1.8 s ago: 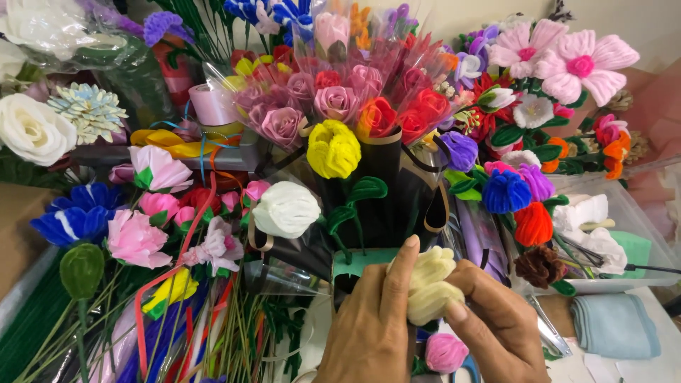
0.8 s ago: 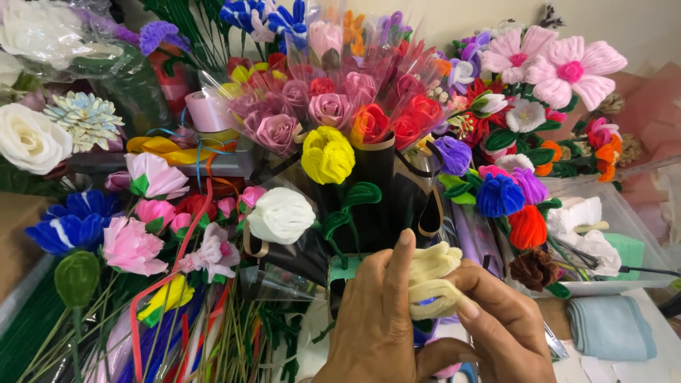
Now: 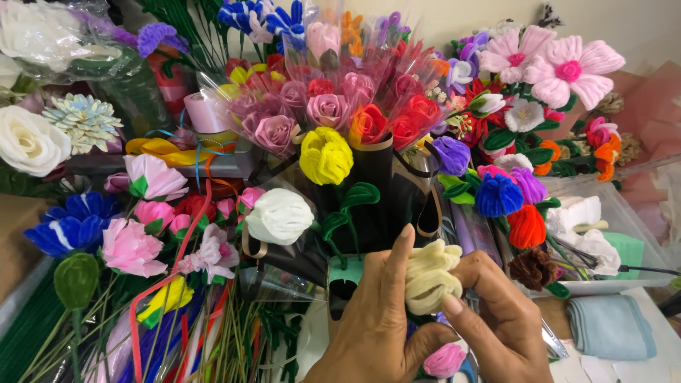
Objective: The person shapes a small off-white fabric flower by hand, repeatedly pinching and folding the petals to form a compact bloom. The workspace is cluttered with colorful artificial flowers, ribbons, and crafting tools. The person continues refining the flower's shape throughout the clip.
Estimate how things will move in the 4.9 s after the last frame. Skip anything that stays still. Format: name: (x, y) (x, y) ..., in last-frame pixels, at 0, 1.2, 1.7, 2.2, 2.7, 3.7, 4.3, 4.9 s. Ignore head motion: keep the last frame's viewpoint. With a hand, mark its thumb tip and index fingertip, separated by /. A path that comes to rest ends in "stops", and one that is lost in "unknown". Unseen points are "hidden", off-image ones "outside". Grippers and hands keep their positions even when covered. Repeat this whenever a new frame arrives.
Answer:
left hand: (451, 332)/(406, 228) (422, 315)/(405, 229) (422, 305)/(410, 227) (437, 316)/(411, 232) (447, 332)/(401, 232) (407, 294)/(389, 219) (443, 323)/(418, 234) (421, 302)/(426, 240)
right hand: (445, 297)/(441, 300) (447, 302)/(429, 305) (441, 304)/(420, 274) (457, 291)/(442, 293) (478, 288)/(445, 290) (458, 300)/(443, 299) (466, 296)/(458, 308) (454, 292)/(446, 308)

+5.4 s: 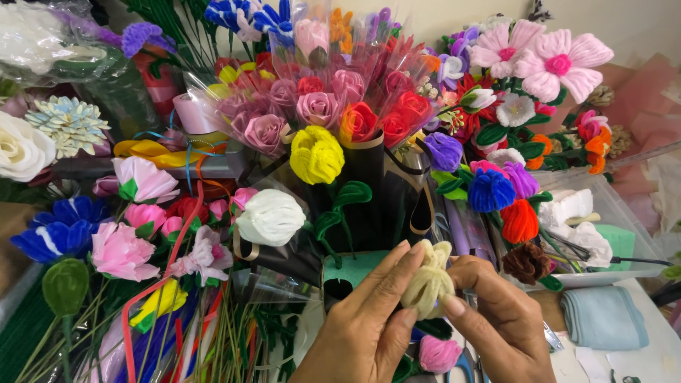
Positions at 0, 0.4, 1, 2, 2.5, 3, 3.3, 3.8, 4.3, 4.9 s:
cream pipe-cleaner flower: (429, 279) (425, 276) (433, 281) (434, 287) (433, 273) (422, 277) (429, 280) (428, 278) (433, 292) (426, 283)
left hand: (410, 307)/(419, 244) (414, 311)/(413, 244) (408, 308)/(418, 256) (420, 317)/(414, 249) (419, 311)/(406, 240) (413, 306)/(403, 237) (411, 309)/(412, 250) (416, 311)/(415, 261) (451, 326)/(426, 276) (433, 299)/(433, 285)
right hand: (448, 298)/(435, 294) (436, 302)/(431, 297) (434, 306)/(445, 310) (454, 311)/(451, 320) (461, 293)/(445, 278) (459, 306)/(439, 279) (464, 295)/(455, 277) (452, 292)/(450, 266) (455, 296)/(450, 294) (446, 296)/(435, 296)

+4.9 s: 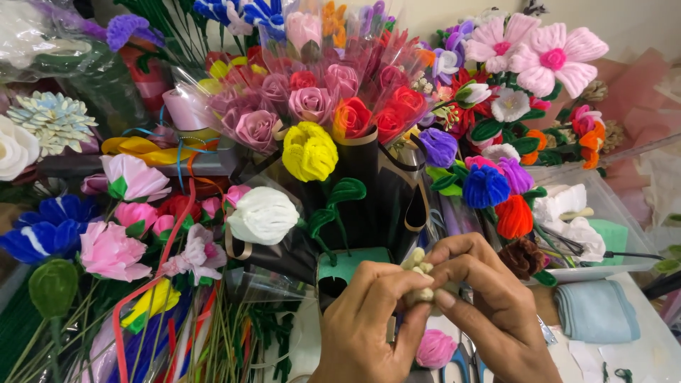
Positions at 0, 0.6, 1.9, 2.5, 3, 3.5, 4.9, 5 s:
cream pipe-cleaner flower: (419, 279) (412, 284) (393, 275) (394, 281) (396, 286) (397, 288) (412, 290) (414, 289)
left hand: (426, 295)/(426, 281) (410, 297)/(402, 303) (401, 293)/(397, 295) (397, 287)/(389, 300) (402, 289)/(391, 305) (394, 293)/(389, 307) (403, 293)/(408, 298) (405, 307)/(409, 296)
right hand: (440, 291)/(429, 292) (436, 283)/(434, 269) (409, 296)/(410, 289) (420, 305)/(410, 293) (420, 297)/(414, 301) (416, 292)/(411, 302) (427, 285)/(429, 292) (430, 285)/(431, 289)

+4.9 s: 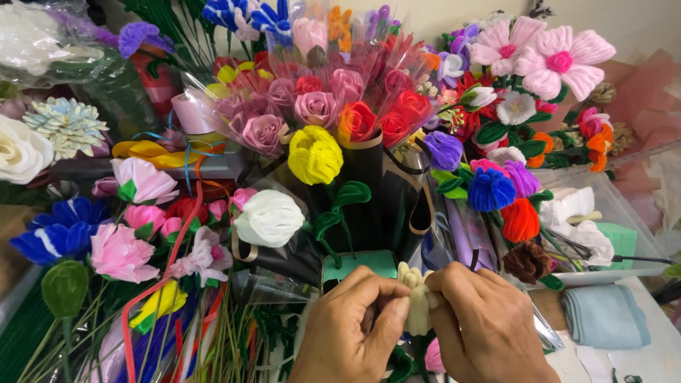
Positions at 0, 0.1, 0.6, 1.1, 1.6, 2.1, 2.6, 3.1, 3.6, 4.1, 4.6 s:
cream pipe-cleaner flower: (416, 295) (418, 293) (416, 288) (418, 285) (420, 278) (420, 271) (418, 275) (421, 285) (424, 299) (424, 290) (422, 283)
left hand: (407, 298)/(412, 302) (409, 311)/(413, 300) (400, 325)/(405, 304) (400, 315)/(406, 296) (402, 286)/(410, 285) (389, 290)/(422, 278) (406, 289)/(422, 286) (393, 299)/(419, 294) (410, 297)/(419, 281) (412, 311)/(416, 285) (397, 293)/(411, 282)
right hand: (432, 289)/(434, 296) (435, 289)/(436, 293) (434, 287)/(432, 294) (435, 288)/(434, 298) (435, 288)/(440, 307) (441, 287)/(446, 305) (439, 291)/(447, 311) (442, 295)/(446, 315) (447, 294)/(451, 309) (447, 289)/(448, 299) (439, 286)/(443, 295)

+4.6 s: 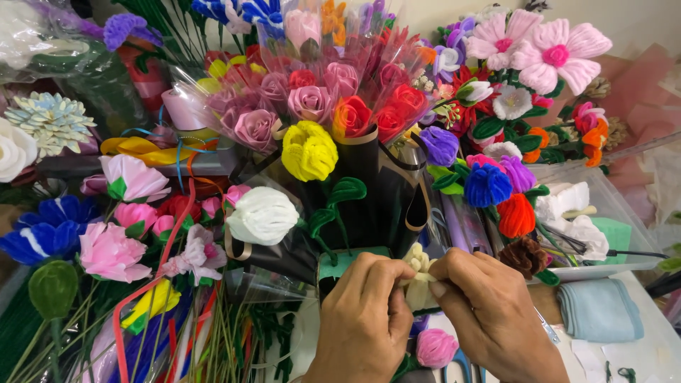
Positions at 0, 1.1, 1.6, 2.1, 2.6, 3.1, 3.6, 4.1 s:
cream pipe-cleaner flower: (418, 278) (418, 279) (423, 291) (422, 289) (426, 294) (424, 289) (422, 286) (415, 278)
left hand: (394, 288)/(407, 277) (415, 306)/(409, 262) (412, 311)/(417, 279) (413, 307)/(410, 276) (411, 310)/(416, 281) (417, 325)/(406, 284) (428, 319)/(417, 300) (402, 298)/(397, 282)
right hand: (436, 281)/(439, 290) (447, 283)/(434, 278) (444, 290)/(458, 317) (450, 292)/(439, 300) (440, 292)/(459, 321) (450, 282)/(441, 305) (446, 282)/(443, 306) (453, 285)/(449, 277)

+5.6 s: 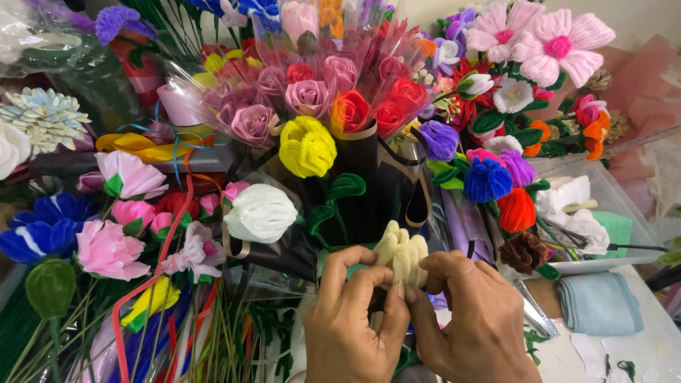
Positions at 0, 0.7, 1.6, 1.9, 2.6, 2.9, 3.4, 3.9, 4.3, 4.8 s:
cream pipe-cleaner flower: (401, 256) (401, 256) (409, 259) (404, 255) (398, 246) (405, 249) (408, 249) (414, 242) stops
left hand: (398, 284)/(392, 280) (401, 285)/(389, 285) (410, 292)/(398, 291) (395, 284)/(393, 279) (394, 281)/(390, 279) (398, 283)/(395, 284) (390, 288)/(392, 282) (399, 277)/(405, 267) (410, 271)/(404, 270) (405, 277)/(400, 277)
right hand: (413, 283)/(426, 269) (419, 282)/(424, 271) (431, 279)/(438, 264) (422, 282)/(431, 271) (410, 283)/(407, 266) (417, 285)/(415, 278) (430, 283)/(428, 280) (430, 279)/(428, 274) (429, 278)/(426, 271) (425, 281)/(422, 277)

